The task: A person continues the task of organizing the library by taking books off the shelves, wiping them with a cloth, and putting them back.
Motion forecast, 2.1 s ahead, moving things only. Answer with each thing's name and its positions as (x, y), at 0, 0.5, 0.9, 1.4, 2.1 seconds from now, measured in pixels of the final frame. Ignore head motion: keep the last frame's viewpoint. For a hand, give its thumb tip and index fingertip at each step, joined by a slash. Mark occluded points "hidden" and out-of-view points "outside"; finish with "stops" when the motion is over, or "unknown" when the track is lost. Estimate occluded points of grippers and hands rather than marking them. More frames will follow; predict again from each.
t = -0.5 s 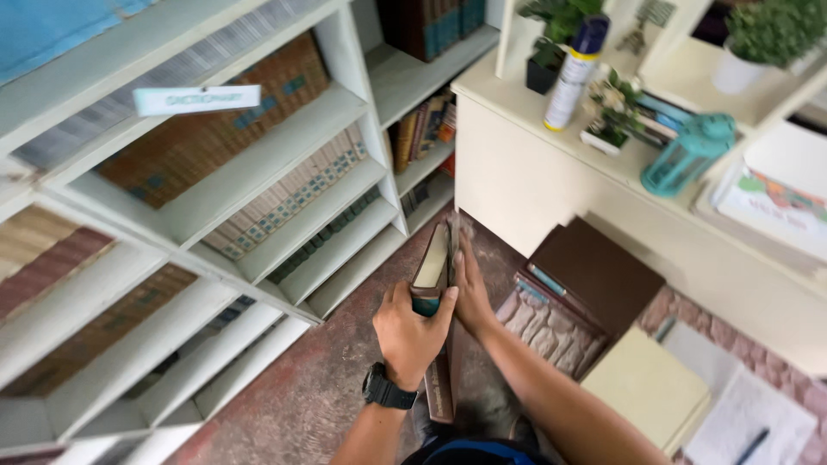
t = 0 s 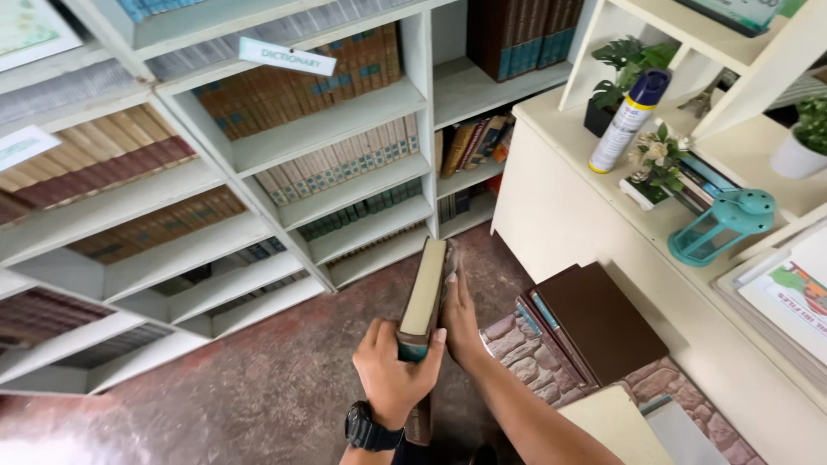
brown hardcover book with teal spine band: (424, 323) (339, 395) outside outside outside
grey wiping cloth: (451, 262) (401, 365) (252, 455) outside outside
left hand: (437, 335)/(409, 347) (305, 390)/(300, 400) outside outside outside
right hand: (452, 288)/(457, 267) (402, 396)/(398, 361) outside/(268, 454) outside outside

